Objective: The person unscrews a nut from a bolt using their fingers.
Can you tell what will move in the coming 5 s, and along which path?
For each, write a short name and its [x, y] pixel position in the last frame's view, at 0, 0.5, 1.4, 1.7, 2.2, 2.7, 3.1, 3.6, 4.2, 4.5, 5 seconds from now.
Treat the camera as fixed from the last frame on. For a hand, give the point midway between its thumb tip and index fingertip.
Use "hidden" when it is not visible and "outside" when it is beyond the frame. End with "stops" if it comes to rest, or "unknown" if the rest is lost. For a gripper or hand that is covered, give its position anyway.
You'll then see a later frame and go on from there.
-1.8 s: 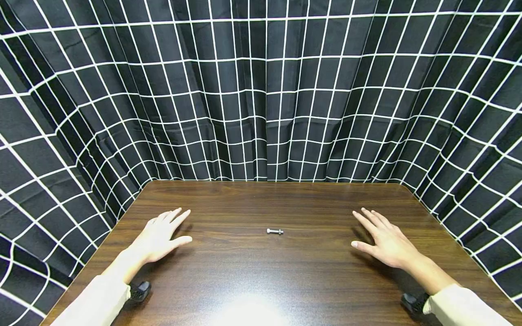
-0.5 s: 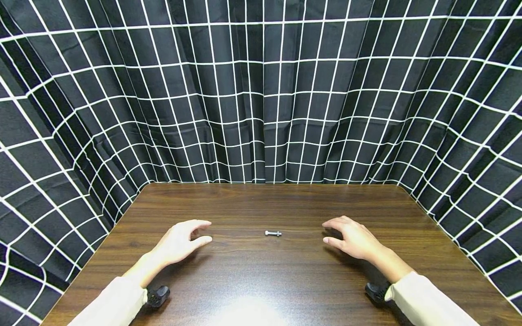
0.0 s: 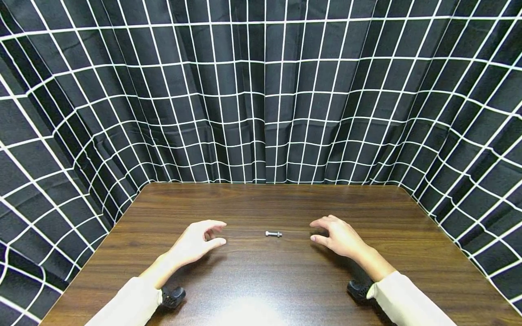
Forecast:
silver hex bolt: [273, 234] [273, 234] [273, 234] [273, 234] [275, 234] [273, 234] [273, 234] [273, 228] [273, 215] stops
small silver hex nut: [279, 235] [279, 235] [279, 235] [279, 235] [279, 235] [278, 234] [278, 235] [279, 229] [281, 216] stops
left hand: [229, 234] [239, 232] [263, 232] [271, 232] [276, 235] [275, 234] [274, 235] [274, 230] [274, 216] stops
right hand: [316, 232] [305, 233] [292, 235] [288, 235] [285, 235] [283, 235] [283, 235] [283, 231] [285, 218] stops

